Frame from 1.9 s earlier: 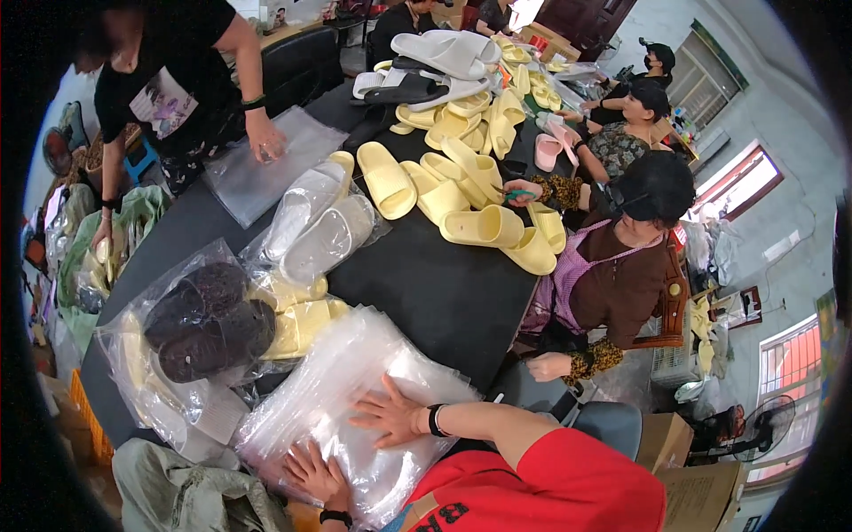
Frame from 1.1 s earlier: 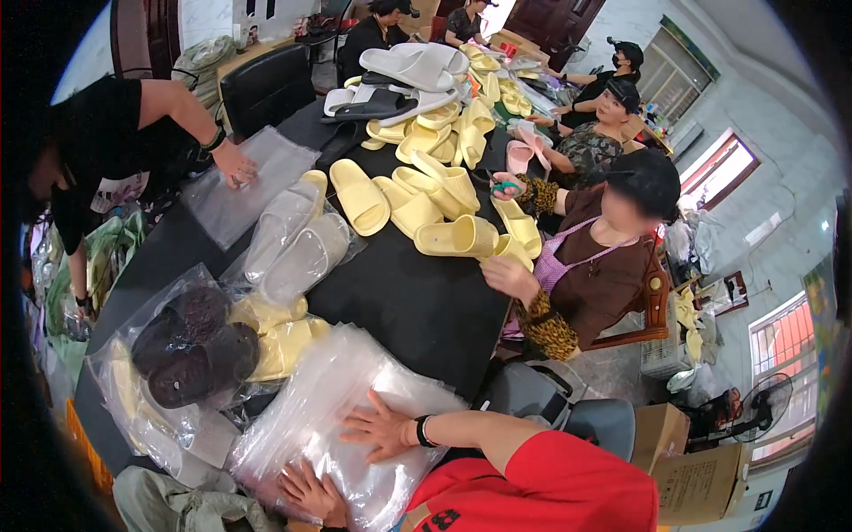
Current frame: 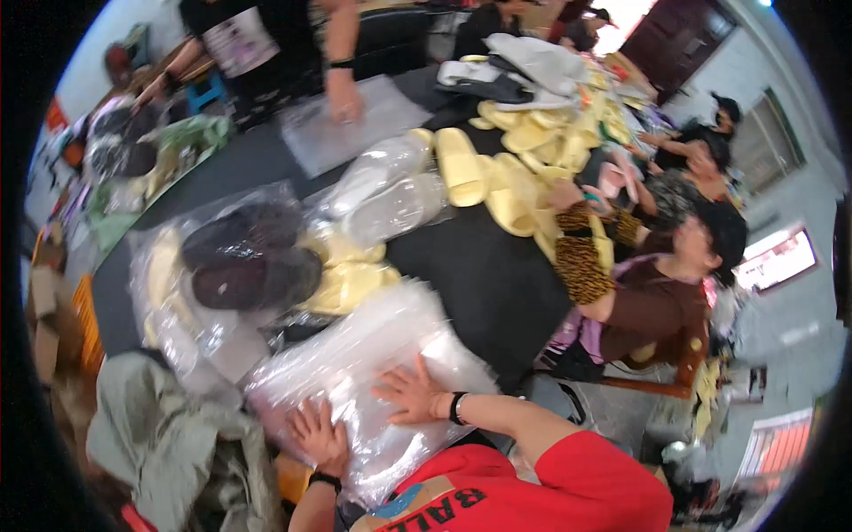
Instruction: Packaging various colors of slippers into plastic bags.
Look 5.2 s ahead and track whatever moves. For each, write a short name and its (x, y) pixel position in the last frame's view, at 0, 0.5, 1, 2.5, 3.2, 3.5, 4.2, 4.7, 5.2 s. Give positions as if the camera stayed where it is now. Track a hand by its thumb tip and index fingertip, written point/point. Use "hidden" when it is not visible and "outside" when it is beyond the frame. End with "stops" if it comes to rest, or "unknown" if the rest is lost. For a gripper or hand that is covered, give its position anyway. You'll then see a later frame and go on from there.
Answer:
stack of clear plastic bags: (370, 386) (370, 386) (370, 381) (368, 373) (365, 366) (360, 374) (365, 369) (372, 380) (383, 393)
left hand: (340, 425)/(323, 405) (339, 418)/(322, 395) (311, 451)/(277, 445) (321, 446)/(332, 437) (309, 430)/(296, 421) (313, 438)/(322, 431) (303, 440)/(300, 422) (332, 374)/(295, 331) (364, 387)/(339, 346)
right hand: (393, 421)/(376, 388) (398, 405)/(382, 375) (483, 339)/(479, 331) (448, 369)/(441, 356) (452, 370)/(446, 347) (447, 375)/(437, 359) (457, 356)/(447, 343) (456, 363)/(448, 349) (463, 356)/(452, 353)

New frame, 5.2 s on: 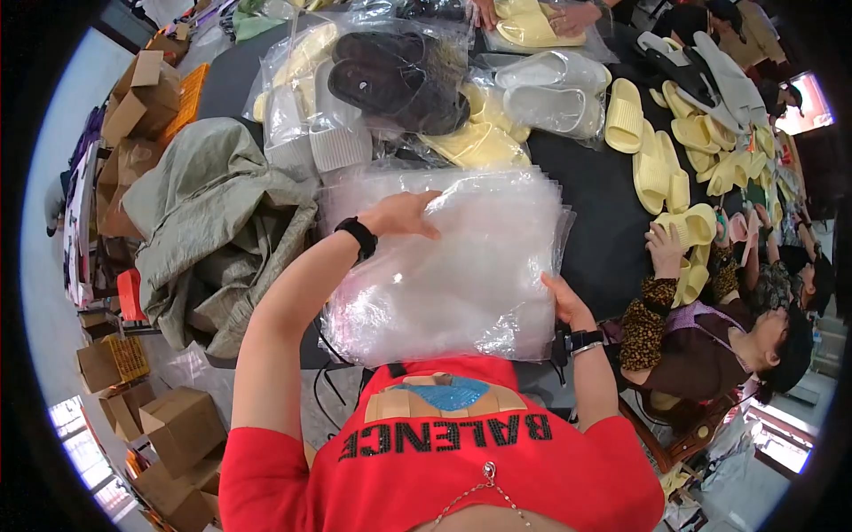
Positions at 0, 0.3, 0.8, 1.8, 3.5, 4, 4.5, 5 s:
left hand: (437, 240)/(436, 195) (432, 220)/(433, 182) (433, 301)/(451, 279) (426, 236)/(431, 211) (394, 287)/(417, 278) (420, 195)/(423, 145) (362, 281)/(321, 253) (355, 273)/(331, 246)
right hand: (539, 274)/(528, 268) (533, 272)/(527, 263) (529, 285)/(529, 269) (528, 276)/(532, 259) (549, 278)/(546, 249) (520, 262)/(512, 257) (527, 264)/(520, 262) (527, 259)/(520, 253)

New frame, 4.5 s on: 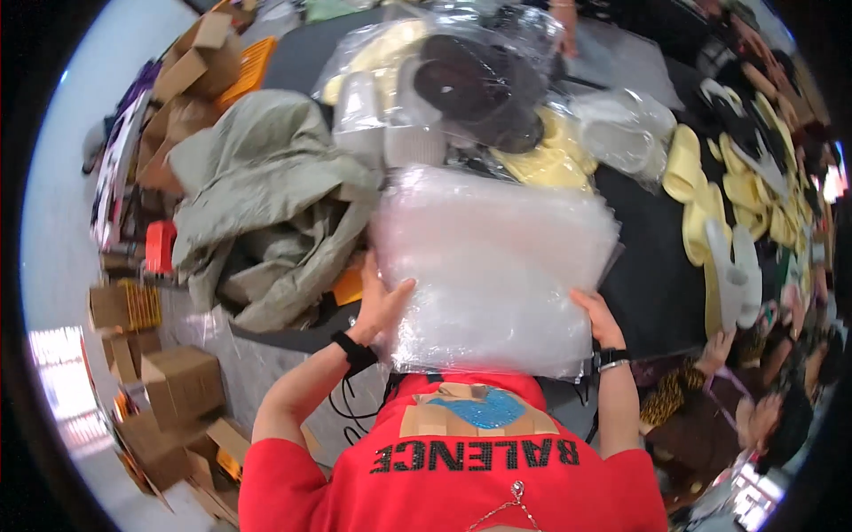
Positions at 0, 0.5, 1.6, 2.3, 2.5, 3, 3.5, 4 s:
stack of clear plastic bags: (490, 273) (491, 269) (490, 255) (490, 263) (486, 262) (492, 259) stops
left hand: (410, 281)/(373, 245) (404, 271)/(384, 240) (507, 224)/(525, 197) (470, 326)/(491, 296) (414, 256)/(387, 219) (396, 253)/(362, 224) (419, 262)/(404, 234) (417, 257)/(400, 233)
right hand: (572, 292)/(563, 289) (572, 287)/(566, 280) (587, 261)/(621, 239) (560, 283)/(579, 246) (556, 313)/(583, 284) (568, 323)/(594, 306) (590, 325)/(612, 319) (561, 309)/(585, 286)

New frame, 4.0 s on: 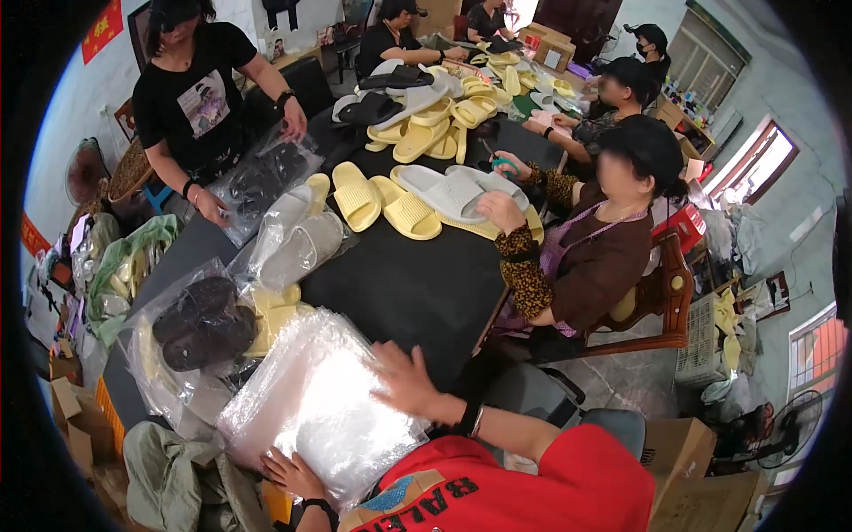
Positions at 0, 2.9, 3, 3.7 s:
gray-green woven sack: (186, 481) (171, 515) (175, 510) (244, 472)
right hand: (377, 392)/(374, 360) (455, 425)/(459, 403) (460, 429)/(464, 408) (514, 471)/(514, 464)

